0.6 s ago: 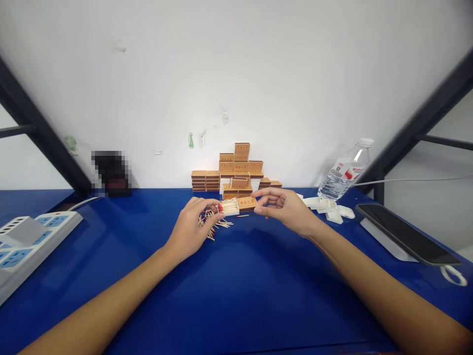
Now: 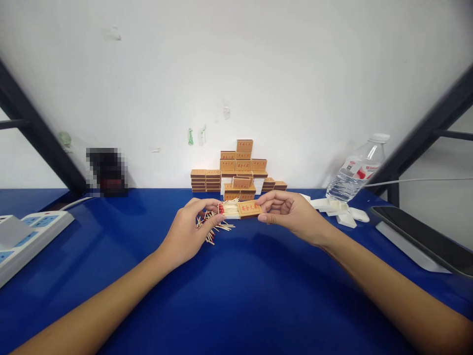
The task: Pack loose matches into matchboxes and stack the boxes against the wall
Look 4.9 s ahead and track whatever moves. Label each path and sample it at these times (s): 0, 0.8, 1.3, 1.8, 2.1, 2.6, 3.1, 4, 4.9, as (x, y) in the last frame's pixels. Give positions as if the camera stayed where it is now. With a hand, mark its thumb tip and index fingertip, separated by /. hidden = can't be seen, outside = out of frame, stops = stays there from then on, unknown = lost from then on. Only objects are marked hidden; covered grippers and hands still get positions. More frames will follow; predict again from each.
orange matchbox sleeve: (249, 208) (238, 213) (234, 228) (211, 191) (204, 167) (209, 175) (214, 195) (210, 194) (201, 166)
left hand: (221, 215)/(222, 206) (231, 222)/(227, 209) (244, 245)/(237, 211) (208, 197)/(209, 188) (202, 170)/(201, 168) (204, 173)/(201, 169) (220, 197)/(209, 192) (216, 197)/(208, 189) (200, 172)/(203, 168)
right hand: (258, 219)/(257, 206) (242, 231)/(228, 205) (239, 252)/(231, 205) (247, 224)/(240, 216) (253, 222)/(248, 226) (254, 221)/(253, 229) (254, 223)/(254, 232) stops

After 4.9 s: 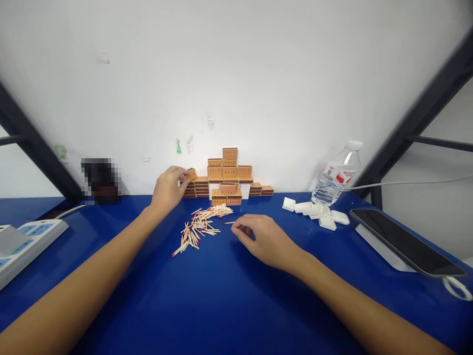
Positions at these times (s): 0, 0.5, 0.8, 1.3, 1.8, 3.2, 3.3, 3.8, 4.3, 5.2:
orange matchbox sleeve: (190, 175) (198, 199) (201, 202) (194, 183) (183, 183) (202, 176) stops
white matchbox tray: (289, 204) (289, 204) (289, 204) (289, 204) (289, 204) (289, 204) (289, 204) (286, 204) (283, 204) (226, 252)
left hand: (189, 180)/(192, 177) (195, 176)/(197, 176) (208, 207)/(207, 197) (193, 177)/(195, 180) (182, 178)/(195, 179) (196, 180)/(198, 179) (196, 178)/(197, 177) (198, 202)/(196, 205) (200, 221)/(198, 223) (221, 270)/(213, 248)
right hand: (236, 230)/(236, 238) (237, 230)/(236, 237) (236, 231)/(236, 239) (237, 231)/(235, 238) (236, 232)/(234, 239) (236, 233)/(236, 240) (237, 232)/(236, 240) (265, 206)/(263, 209) (284, 207)/(283, 209) (245, 257)/(235, 259)

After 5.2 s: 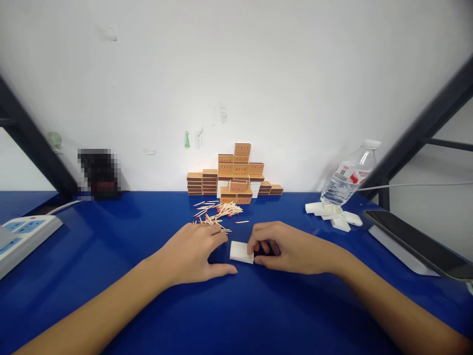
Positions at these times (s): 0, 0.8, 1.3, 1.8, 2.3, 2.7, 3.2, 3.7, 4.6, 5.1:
white matchbox tray: (241, 252) (242, 269) (242, 271) (244, 273) (236, 256) (230, 244) (233, 247) (233, 248) (236, 255) (236, 254)
red-tipped match: (242, 222) (241, 222) (229, 222) (223, 221) (232, 225) (235, 236) (236, 246) (234, 251) hidden hidden
left hand: (237, 273)/(225, 248) (238, 283)/(228, 265) (240, 287)/(225, 270) (244, 292)/(228, 272) (235, 269)/(224, 256) (230, 254)/(223, 241) (233, 258)/(224, 246) (232, 260)/(224, 248) (233, 266)/(221, 255) (232, 266)/(226, 252)
right hand: (261, 258)/(251, 260) (250, 221)/(250, 219) (233, 220)/(235, 223) (225, 221)/(226, 223) (240, 222)/(244, 225) (243, 235)/(245, 239) (246, 237)/(246, 240) (242, 247)/(242, 251) (241, 228)/(245, 232) (232, 232)/(237, 236)

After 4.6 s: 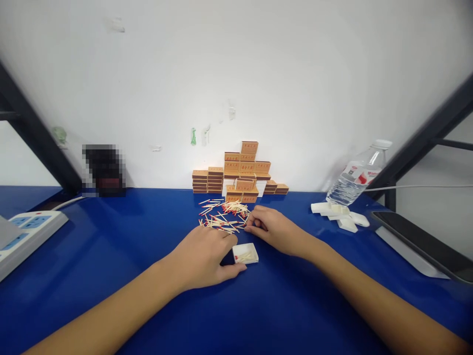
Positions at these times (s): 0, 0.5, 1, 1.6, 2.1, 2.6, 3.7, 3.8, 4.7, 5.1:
white matchbox tray: (245, 254) (245, 253) (238, 248) (242, 261) (229, 251) (233, 246) (238, 244) (239, 244) stops
red-tipped match: (240, 229) (235, 229) (238, 226) (236, 237) (229, 235) (239, 234) (237, 243) (236, 243) hidden hidden
left hand: (240, 264)/(228, 254) (239, 264)/(233, 250) (234, 258)/(224, 248) (238, 271)/(223, 262) (225, 261)/(212, 254) (231, 256)/(217, 250) (235, 253)/(225, 243) (235, 254)/(224, 244) (236, 256)/(224, 248) (237, 258)/(225, 247)
right hand: (247, 226)/(251, 231) (239, 230)/(243, 234) (249, 226)/(251, 230) (243, 231)/(246, 234) (233, 238)/(237, 238) (246, 231)/(252, 237) (246, 245)/(246, 249) (245, 245)/(246, 248) (245, 246)/(243, 251) (246, 248)/(250, 254)

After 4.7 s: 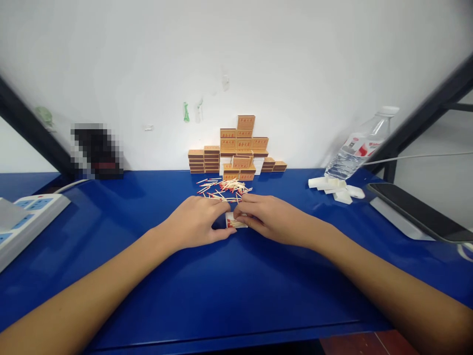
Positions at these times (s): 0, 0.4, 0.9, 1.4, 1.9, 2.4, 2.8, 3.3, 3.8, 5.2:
red-tipped match: hidden hidden (234, 201) (234, 215) hidden hidden hidden hidden hidden hidden
red-tipped match: hidden hidden hidden hidden (238, 201) (235, 212) hidden hidden hidden hidden
red-tipped match: hidden hidden hidden hidden hidden hidden (236, 199) (241, 198) (233, 214) hidden
right hand: (241, 218)/(239, 223) (242, 220)/(246, 225) (241, 203)/(246, 205) (242, 210)/(246, 213) (245, 201)/(247, 200) (243, 206)/(247, 210) (246, 195)/(246, 197) (248, 197)/(253, 200) (239, 212)/(242, 216) (239, 223)/(242, 224)

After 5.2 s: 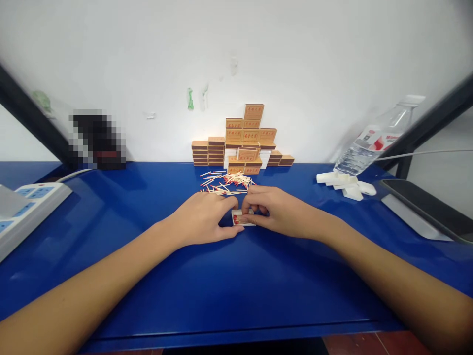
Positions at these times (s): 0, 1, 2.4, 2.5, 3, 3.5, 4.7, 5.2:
right hand: (243, 218)/(247, 220) (243, 220)/(243, 226) (242, 218)/(240, 223) (243, 218)/(241, 223) (246, 195)/(246, 192) (254, 195)/(256, 198) (248, 193)/(248, 195) (254, 191)/(256, 197)

